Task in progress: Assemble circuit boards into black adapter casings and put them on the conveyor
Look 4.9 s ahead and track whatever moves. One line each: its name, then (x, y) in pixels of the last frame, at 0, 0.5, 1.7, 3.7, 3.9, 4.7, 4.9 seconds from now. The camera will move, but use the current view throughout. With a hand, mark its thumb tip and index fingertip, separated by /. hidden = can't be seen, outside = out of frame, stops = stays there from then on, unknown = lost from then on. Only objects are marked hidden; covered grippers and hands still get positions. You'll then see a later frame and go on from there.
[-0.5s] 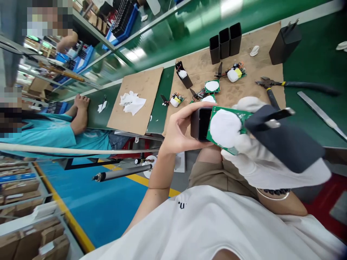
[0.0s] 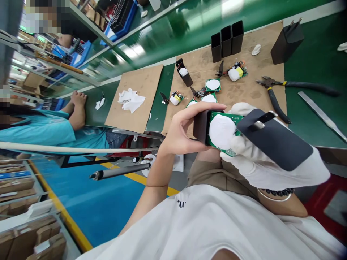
green circuit board with plug cap: (224, 131) (221, 132) (217, 136) (217, 133) (217, 132) (218, 132) (220, 134)
left hand: (221, 155)/(225, 109) (221, 158)/(227, 111) (213, 153)/(222, 114) (221, 154)/(224, 116) (218, 149)/(223, 115) (220, 153)/(222, 115) (219, 154)/(221, 115)
right hand: (223, 141)/(224, 140) (219, 141)/(215, 138) (209, 150)/(204, 131) (222, 145)/(216, 134) (224, 140)/(218, 136) (224, 145)/(218, 144) (226, 146)/(215, 138)

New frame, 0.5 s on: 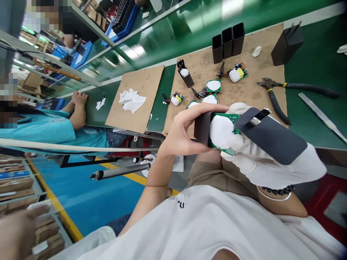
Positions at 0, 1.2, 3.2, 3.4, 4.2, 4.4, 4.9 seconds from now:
left hand: (222, 158)/(228, 112) (214, 154)/(223, 115) (223, 154)/(225, 117) (219, 150)/(224, 116) (221, 154)/(223, 116) (220, 154)/(222, 116) (224, 157)/(227, 116)
right hand: (221, 142)/(217, 139) (210, 151)/(206, 132) (223, 145)/(217, 135) (225, 140)/(219, 136) (225, 145)/(220, 144) (227, 147)/(216, 139) (229, 153)/(223, 134)

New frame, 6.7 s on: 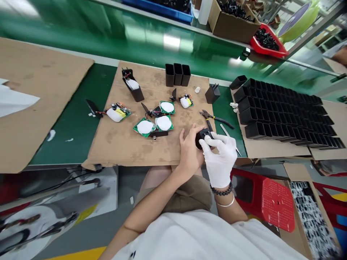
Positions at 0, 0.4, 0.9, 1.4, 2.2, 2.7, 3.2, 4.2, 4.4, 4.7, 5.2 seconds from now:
black adapter casing: (202, 139) (201, 139) (200, 137) (202, 139) (203, 141) (201, 141) (202, 144) (201, 145) (204, 146) (206, 145) (206, 139)
left hand: (205, 142)/(205, 129) (202, 146)/(204, 130) (158, 145)/(149, 133) (162, 146)/(160, 135) (202, 133)/(202, 132) (173, 144)/(175, 140) (201, 137)/(202, 137) (186, 143)/(194, 136) (188, 145)/(204, 138) (178, 140)/(191, 132) (141, 141)/(148, 138)
right hand: (203, 140)/(205, 140) (199, 144)/(202, 141) (202, 140)/(202, 137) (199, 145)/(202, 139) (200, 144)/(197, 139) (201, 145)/(200, 140) (199, 149)/(198, 140) (200, 150)/(200, 144) (202, 150)/(200, 144) (203, 148)/(202, 142) (212, 133)/(206, 130)

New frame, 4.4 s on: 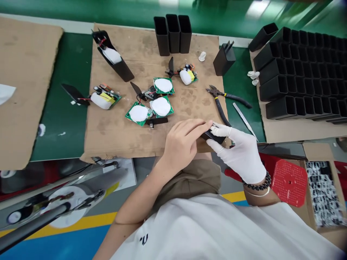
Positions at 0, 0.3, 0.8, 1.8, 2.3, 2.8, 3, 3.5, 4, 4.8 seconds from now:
black adapter casing: (211, 134) (215, 133) (214, 125) (216, 120) (229, 126) (215, 124) (210, 124) (205, 126) (205, 131) (210, 126)
left hand: (192, 134)/(212, 124) (180, 129)/(195, 118) (135, 133)/(142, 129) (110, 129)/(113, 128) (107, 132)/(113, 129) (94, 134)/(116, 131) (106, 131)/(115, 130) (110, 135)/(113, 129) (126, 130)/(129, 128) (184, 132)/(186, 123)
right hand: (210, 139)/(208, 132) (211, 137)/(209, 130) (222, 117)/(215, 114) (219, 126)/(194, 128) (210, 131)/(191, 143) unknown

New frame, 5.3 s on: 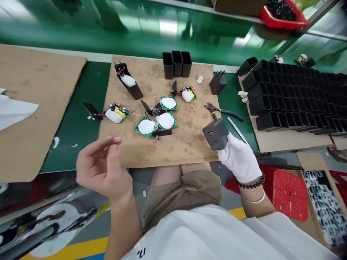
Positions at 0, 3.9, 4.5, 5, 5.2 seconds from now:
black adapter casing: (216, 134) (103, 46) stops
black adapter casing: (168, 66) (173, 63) (181, 138) (192, 145) (198, 154)
green circuit board with plug cap: hidden (218, 152) (234, 128) (250, 142) (241, 161)
left hand: (113, 142)/(113, 137) (179, 69)/(179, 51) (187, 140)/(179, 131) (193, 160)/(192, 134) (199, 171)/(194, 141)
right hand: (223, 133)/(213, 130) (220, 157)/(206, 143) (244, 121)/(220, 124) (257, 143)/(240, 126) (247, 179)/(252, 150)

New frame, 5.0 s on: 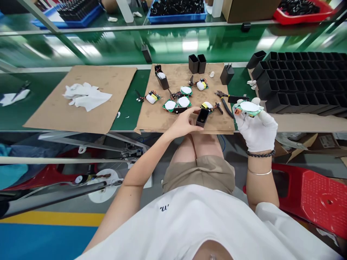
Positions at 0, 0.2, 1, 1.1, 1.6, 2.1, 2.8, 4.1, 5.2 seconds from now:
black adapter casing: (202, 118) (205, 118) (204, 127) (205, 127) (207, 126) (207, 128) (205, 128) (204, 128) (203, 131)
green circuit board with plug cap: (249, 109) (234, 112) (219, 131) (219, 131) (221, 130) (233, 133) (223, 131) (212, 132) (211, 130)
left hand: (203, 130)/(203, 112) (206, 133)/(203, 110) (215, 139)/(210, 115) (215, 139)/(212, 115) (215, 141)/(216, 115) (212, 142)/(215, 115) (215, 143)/(216, 115) (211, 146)/(209, 116) (211, 145)/(205, 121)
right hand: (253, 107)/(240, 99) (236, 119)/(244, 106) (215, 143)/(220, 134) (217, 143)/(221, 135) (219, 140)/(222, 132) (229, 143)/(229, 136) (222, 143)/(217, 134) (212, 143)/(202, 135) (215, 130)/(219, 124)

